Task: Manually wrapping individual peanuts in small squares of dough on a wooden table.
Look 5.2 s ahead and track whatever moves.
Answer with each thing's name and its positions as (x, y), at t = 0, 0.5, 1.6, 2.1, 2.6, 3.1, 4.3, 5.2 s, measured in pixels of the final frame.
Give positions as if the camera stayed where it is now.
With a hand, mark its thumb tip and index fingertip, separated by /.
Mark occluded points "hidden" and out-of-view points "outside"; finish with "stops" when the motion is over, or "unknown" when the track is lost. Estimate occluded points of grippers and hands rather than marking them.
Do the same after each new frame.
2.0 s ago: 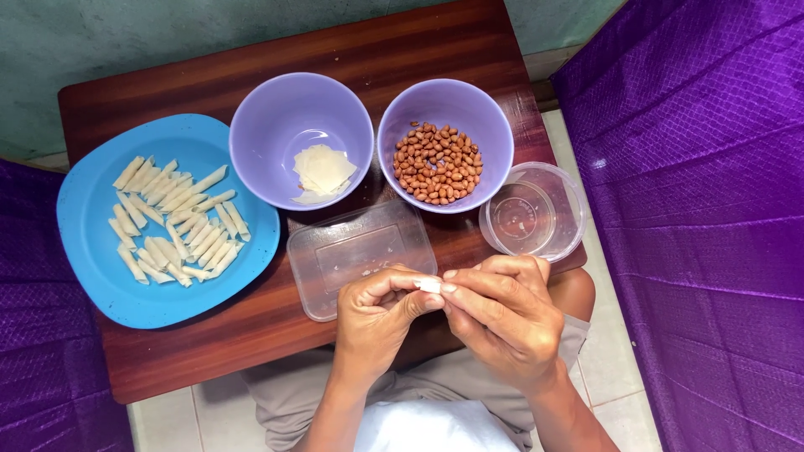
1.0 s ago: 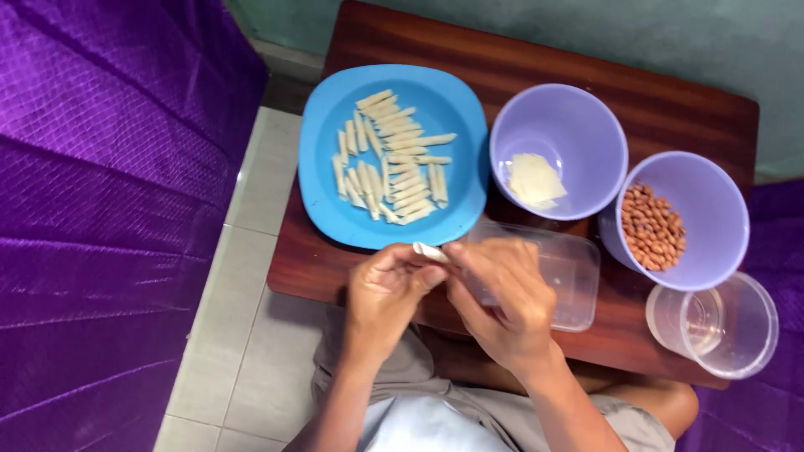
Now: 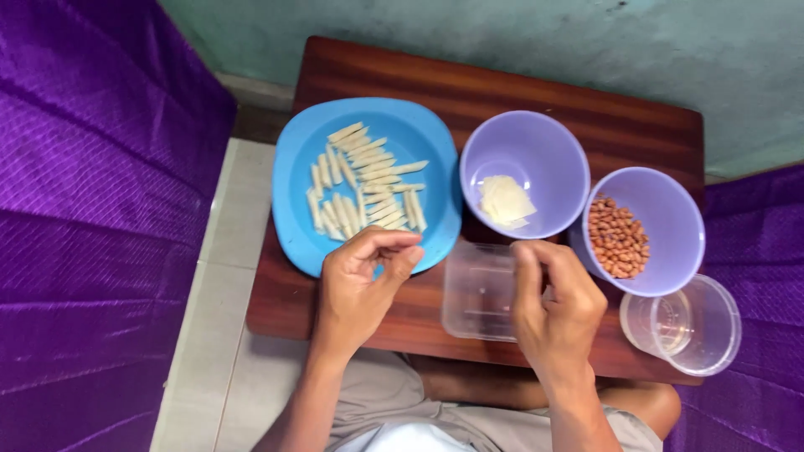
small dough wrapper: hidden (518, 209) (562, 297) (542, 306) (531, 310) (527, 313) (528, 297) (597, 305)
left hand: (429, 252)/(424, 240) (503, 210)/(499, 192) (551, 296)/(547, 300) (514, 299)/(520, 301) (513, 303)/(523, 278) (537, 324)/(528, 267) (511, 308)/(514, 295) (603, 293)/(632, 278)
right hand: (523, 247)/(510, 249) (557, 248)/(582, 216) (559, 290)/(606, 259) (564, 321)/(606, 289) (548, 332)/(597, 299) (537, 337)/(583, 299) (528, 334)/(548, 304) (665, 281)/(665, 256)

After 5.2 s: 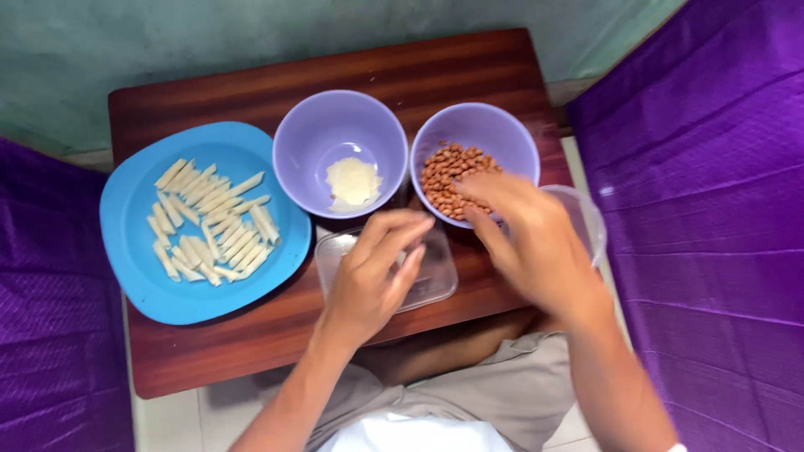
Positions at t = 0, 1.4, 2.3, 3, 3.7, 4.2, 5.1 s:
small dough wrapper: (404, 259) (404, 259) hidden hidden (389, 260) (389, 255) (388, 253)
left hand: (422, 245)/(436, 222) (458, 218)/(462, 210) (457, 225)/(464, 221) (456, 242)/(462, 221) (387, 281)/(388, 276) (390, 281)/(389, 272) (391, 275)/(390, 272)
right hand: (472, 210)/(460, 188) (526, 152)/(511, 143) (494, 173)/(481, 173) (496, 219)/(492, 207) (401, 272)/(394, 271) stops

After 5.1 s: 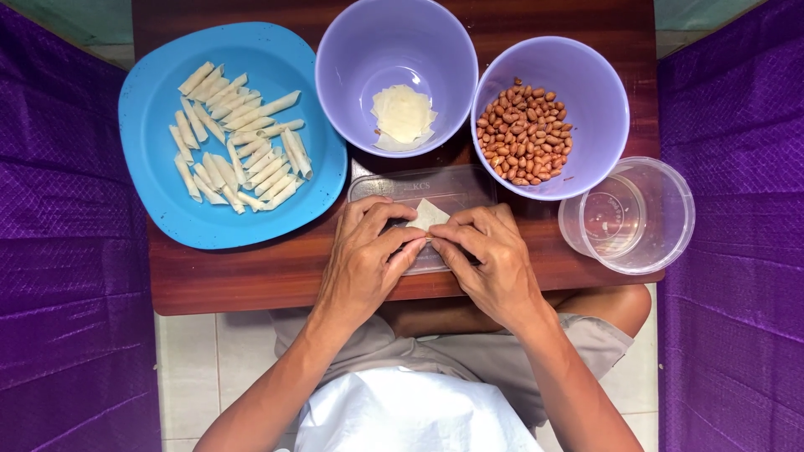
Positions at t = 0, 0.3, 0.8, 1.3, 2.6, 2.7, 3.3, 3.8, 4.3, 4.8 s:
small dough wrapper: (428, 218) (428, 218) (429, 218) (426, 216) (429, 211) (430, 211) (434, 210) (439, 209) (441, 209) (445, 209)
left hand: (424, 241)/(424, 238) (426, 243)/(426, 234) (425, 241)/(425, 238) (424, 243)/(424, 236) (422, 234)/(426, 228) (422, 234)/(426, 230) (426, 231)/(430, 226) (428, 226)/(433, 223) stops

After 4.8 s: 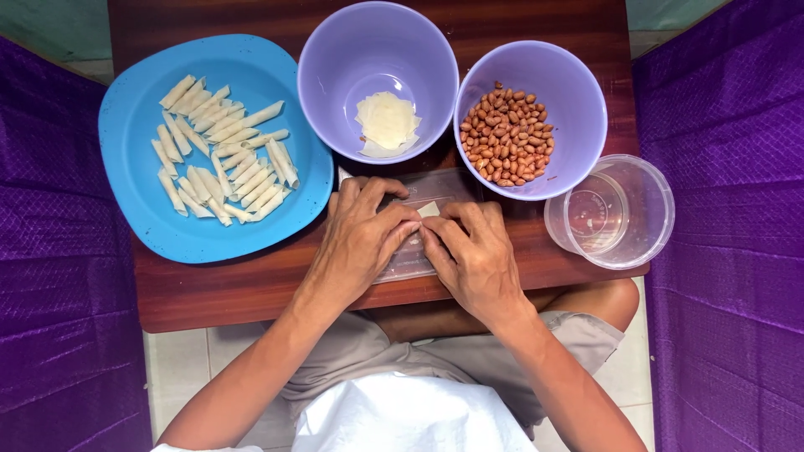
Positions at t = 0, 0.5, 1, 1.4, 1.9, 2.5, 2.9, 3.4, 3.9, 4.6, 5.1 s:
small dough wrapper: (428, 211) (429, 210) (430, 210) (428, 210) (418, 223) (435, 267) (436, 247) (435, 245) (436, 243) (518, 268) (544, 267)
left hand: (414, 225)/(415, 221) (415, 225)/(420, 220) (417, 221)/(420, 218) (417, 222)/(420, 217) (389, 224)/(402, 213) (434, 272)/(442, 255) (441, 246)/(437, 245) (441, 253)/(434, 245) (438, 245)/(439, 237) (530, 276)/(522, 267) (554, 270)/(549, 269)
right hand: (425, 228)/(423, 224) (426, 228)/(424, 222) (428, 226)/(426, 222) (426, 227)/(426, 219) (425, 225)/(427, 227) (437, 261)/(434, 276) (448, 253)/(442, 236) (444, 248)/(445, 232) (444, 244)/(453, 215) (686, 271)/(657, 248) (642, 246)/(606, 241)

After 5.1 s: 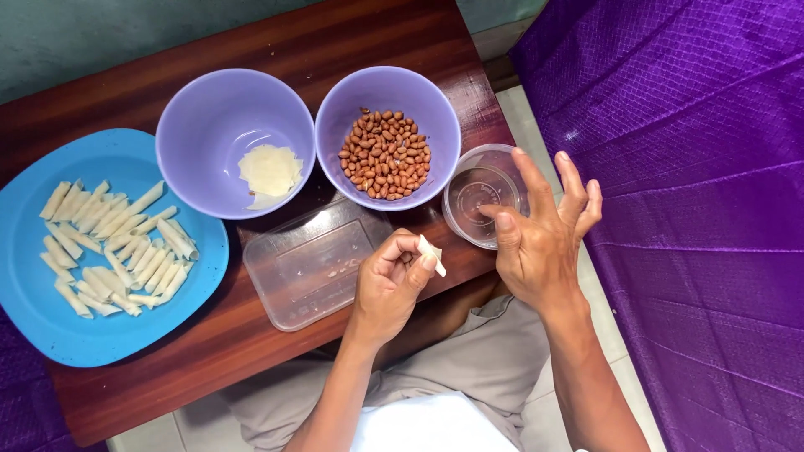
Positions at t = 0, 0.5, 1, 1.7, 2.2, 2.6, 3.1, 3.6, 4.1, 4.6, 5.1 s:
small dough wrapper: (431, 255) (430, 246) (430, 249) (431, 248) (435, 252) (436, 261) (431, 269) (430, 278) (418, 275) (420, 284) (414, 284)
left hand: (439, 255)/(437, 256) (436, 247)/(437, 245) (437, 248)/(438, 247) (437, 249)/(438, 248) (442, 255)/(443, 256) (439, 267)/(436, 263) (435, 286)/(429, 276) (428, 289)/(421, 281) (425, 295)/(418, 284) (426, 302)/(415, 292) (421, 305)/(409, 293)
right hand: (499, 210)/(483, 214) (482, 289)/(439, 245) (466, 278)/(432, 240) (463, 242)/(459, 223) (470, 254)/(457, 244) (446, 280)/(433, 264) (441, 291)/(432, 277) (454, 294)/(445, 284) (430, 306)/(422, 288) (438, 313)/(427, 302) (430, 317)/(418, 299)

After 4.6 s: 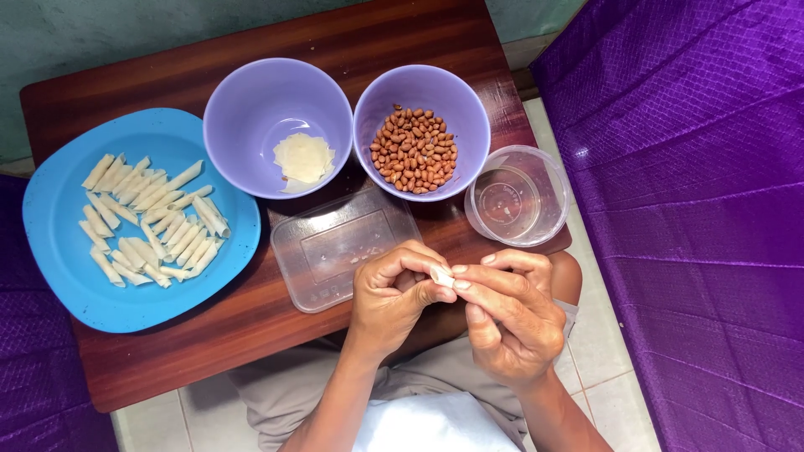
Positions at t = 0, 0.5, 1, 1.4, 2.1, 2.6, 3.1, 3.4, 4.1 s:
small dough wrapper: (442, 276) (437, 276) (434, 277) (438, 280) (382, 287) (244, 289) (201, 210) (210, 215) (210, 215)
left hand: (453, 291)/(442, 281) (447, 293)/(437, 281) (441, 293)/(433, 282) (444, 294)/(437, 284) (371, 309)/(353, 299) (209, 336)/(194, 317) (130, 267)/(122, 267) (123, 266)/(122, 266) (261, 179)/(266, 159)
right hand: (464, 302)/(455, 290) (456, 305)/(446, 287) (451, 301)/(444, 285) (454, 306)/(445, 291) (380, 316)/(366, 297) (202, 313)/(204, 311) (152, 230)/(149, 220) (184, 253)/(170, 245) (309, 209)/(312, 157)

